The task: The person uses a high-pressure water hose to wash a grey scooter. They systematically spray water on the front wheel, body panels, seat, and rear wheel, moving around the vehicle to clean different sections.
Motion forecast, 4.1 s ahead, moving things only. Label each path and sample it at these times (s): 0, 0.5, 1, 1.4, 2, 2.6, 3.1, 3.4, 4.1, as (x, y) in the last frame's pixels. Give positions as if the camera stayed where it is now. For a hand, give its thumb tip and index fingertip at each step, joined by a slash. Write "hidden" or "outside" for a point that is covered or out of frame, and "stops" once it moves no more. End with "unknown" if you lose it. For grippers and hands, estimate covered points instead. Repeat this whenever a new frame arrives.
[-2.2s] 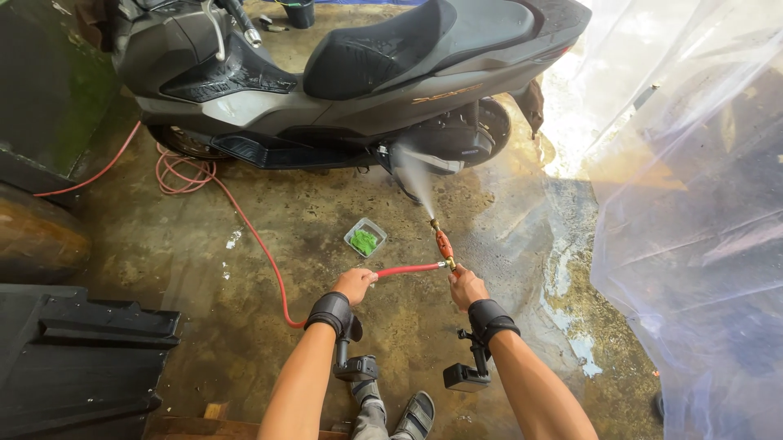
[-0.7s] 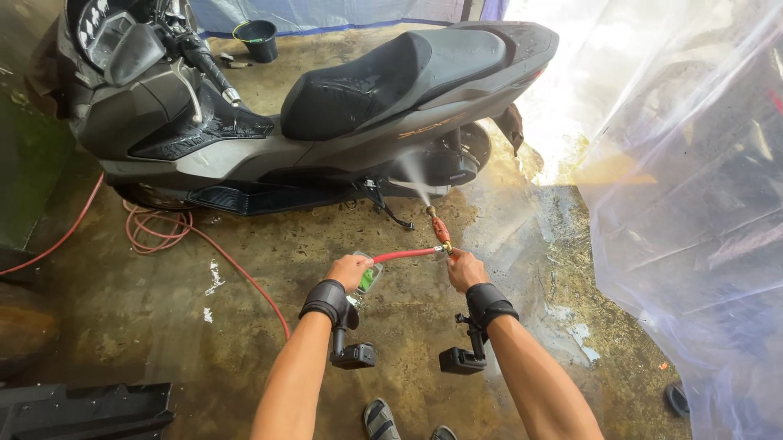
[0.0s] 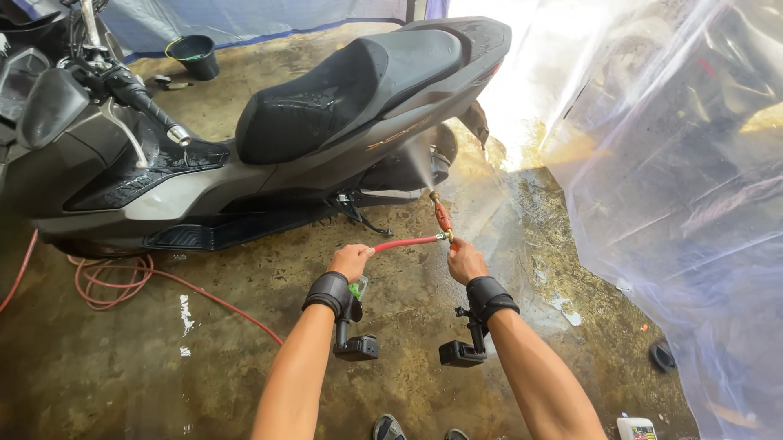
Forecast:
orange and brass spray gun: (443, 219) (461, 227) (478, 243) (488, 235) (505, 205) (510, 208) (509, 208) (491, 219) (501, 239)
long red water hose: (387, 246) (410, 253) (443, 267) (461, 263) (481, 236) (483, 235) (478, 240) (460, 252) (462, 261)
left hand: (371, 250)/(371, 253) (399, 256)/(391, 265) (433, 269)/(430, 278) (451, 266)/(447, 275) (474, 238)/(470, 250) (475, 238)/(470, 247) (472, 245)/(456, 260) (454, 257)/(442, 270) (455, 263)/(441, 274)
right hand: (453, 250)/(453, 238) (470, 260)/(469, 247) (500, 274)/(488, 278) (502, 263)/(499, 271) (526, 235)/(517, 227) (526, 238)/(524, 224) (524, 238)/(523, 230) (507, 248)/(506, 236) (509, 268)/(510, 266)

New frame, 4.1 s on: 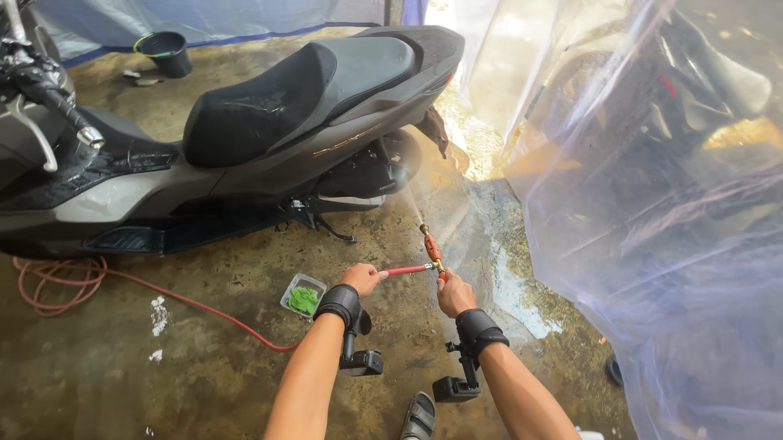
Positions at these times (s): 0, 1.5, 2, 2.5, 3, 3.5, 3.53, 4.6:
orange and brass spray gun: (433, 249) (346, 330) (331, 333) (321, 343) (309, 362) (327, 346) (327, 345) (280, 344)
long red water hose: (395, 271) (306, 352) (301, 360) (293, 373) (285, 392) (294, 376) (294, 374) (231, 364)
left hand: (387, 273)/(374, 284) (294, 355)/(291, 361) (286, 366)/(286, 372) (277, 381)/(277, 387) (270, 401)/(271, 407) (281, 384)/(280, 389) (280, 382)/(279, 387) (216, 365)/(222, 365)
right hand: (440, 279)/(442, 277) (351, 366)/(362, 371) (334, 379)/(351, 374) (331, 385)/(343, 381) (324, 402)/(335, 404) (334, 387)/(345, 391) (334, 386)/(345, 390) (265, 385)/(285, 378)

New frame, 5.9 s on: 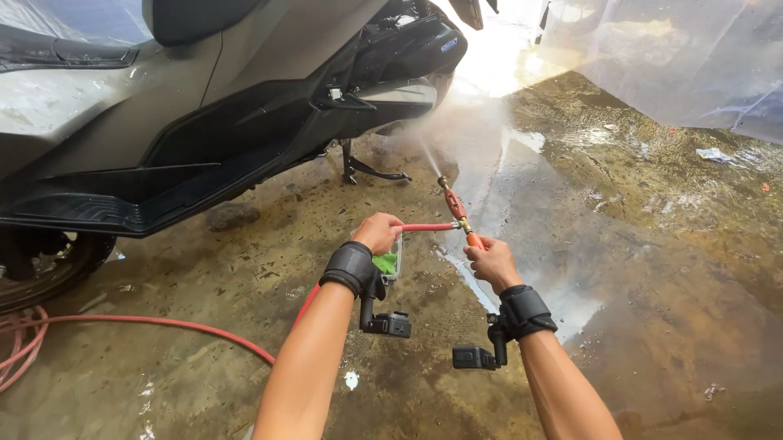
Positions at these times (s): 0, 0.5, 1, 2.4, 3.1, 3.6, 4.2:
orange and brass spray gun: (456, 210) (433, 221) (403, 229) (370, 238) (374, 241) (372, 254) (377, 249)
long red water hose: (415, 227) (391, 244) (363, 253) (337, 263) (339, 267) (335, 273) (341, 266)
left hand: (400, 230)/(402, 229) (375, 247)/(378, 245) (348, 258)/(352, 255) (318, 270)/(327, 268) (322, 272)/(327, 269) (313, 279)/(325, 275) (320, 273)/(331, 269)
right hand: (465, 248)/(466, 242) (443, 262)/(445, 252) (416, 270)/(419, 258) (389, 277)/(391, 267) (389, 278)/(395, 271) (386, 283)/(393, 287) (389, 279)/(398, 283)

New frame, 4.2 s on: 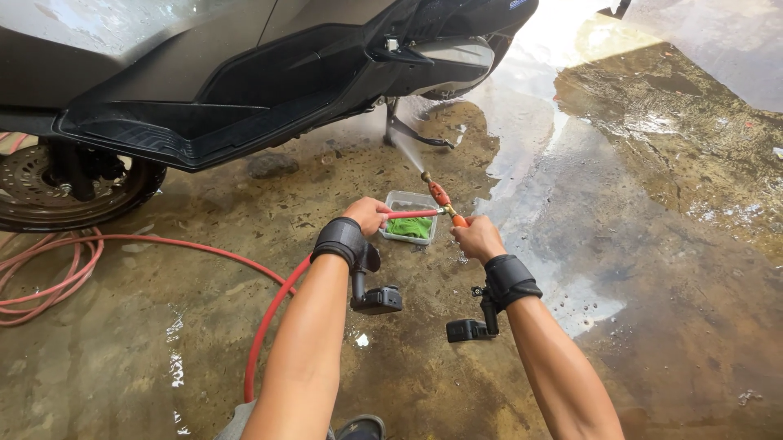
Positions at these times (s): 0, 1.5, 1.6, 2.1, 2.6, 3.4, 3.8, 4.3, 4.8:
orange and brass spray gun: (442, 198) (457, 187) (457, 188) (466, 187) (484, 185) (502, 168) (489, 163) (487, 162) (500, 157)
long red water hose: (401, 214) (417, 212) (417, 214) (423, 212) (439, 207) (453, 194) (444, 195) (444, 194) (454, 186)
left hand: (381, 218)/(390, 216) (398, 221)/(408, 214) (400, 221)/(408, 215) (403, 218)/(414, 213) (423, 211)/(428, 208) (437, 198)/(443, 194) (428, 201)/(434, 193) (424, 202)/(436, 193) (434, 190)/(442, 186)
right hand: (452, 228)/(458, 234) (469, 226)/(476, 216) (469, 228)/(476, 218) (475, 227)/(483, 217) (489, 225)/(496, 219) (503, 215)/(511, 203) (496, 214)/(506, 200) (496, 212)/(505, 198) (505, 207)/(514, 194)

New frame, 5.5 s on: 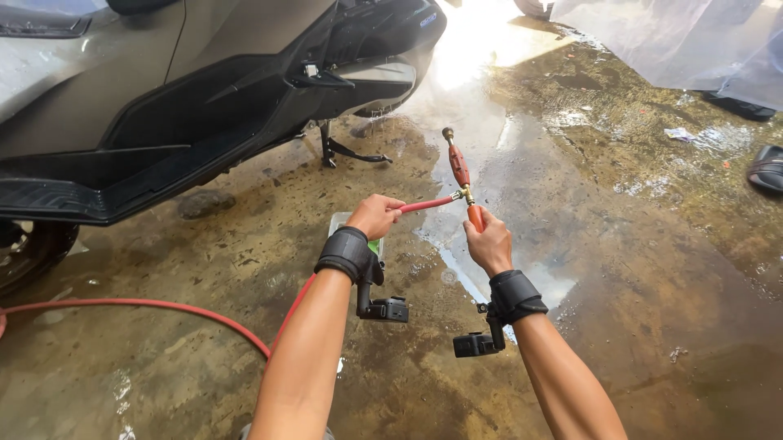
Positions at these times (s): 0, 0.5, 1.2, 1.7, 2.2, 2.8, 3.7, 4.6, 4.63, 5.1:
orange and brass spray gun: (460, 170) (448, 131) (455, 68) (474, 62) (475, 81) (479, 72) (493, 69) (496, 73) (496, 73) (499, 65)
long red water hose: (415, 207) (399, 172) (399, 113) (422, 101) (429, 109) (428, 107) (440, 105) (444, 106) stops
left hand: (396, 212)/(402, 206) (384, 177)/(388, 171) (383, 119)/(389, 114) (407, 107)/(410, 103) (413, 113)/(414, 108) (413, 111)/(414, 105) (425, 111)/(426, 105) (427, 111)/(430, 107) (427, 111)/(430, 107) (432, 107)/(436, 103)
right hand: (466, 221)/(476, 206) (451, 187)/(466, 174) (455, 126)/(470, 120) (475, 114)/(487, 109) (484, 118)/(476, 126) (491, 115)/(482, 109) (496, 118)/(492, 114) (500, 117)/(494, 115) (500, 118)/(494, 116) (509, 111)/(503, 110)

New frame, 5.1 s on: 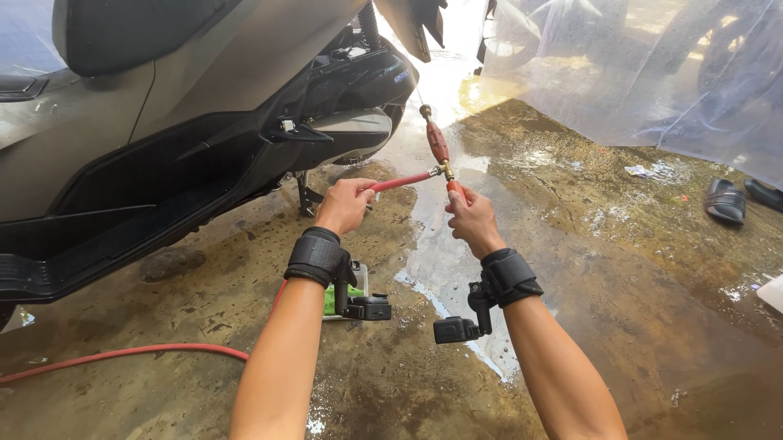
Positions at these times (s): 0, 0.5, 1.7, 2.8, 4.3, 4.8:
orange and brass spray gun: (438, 145) (445, 153) (446, 144) (432, 111) outside outside
long red water hose: (388, 185) (394, 187) (392, 184) (377, 166) outside outside
left hand: (371, 191)/(377, 185) (377, 192)/(381, 187) (374, 191)/(379, 183) (359, 177)/(369, 167) outside outside
right hand: (452, 192)/(448, 187) (458, 192)/(452, 194) (459, 189)/(455, 188) (441, 172)/(444, 162) outside outside

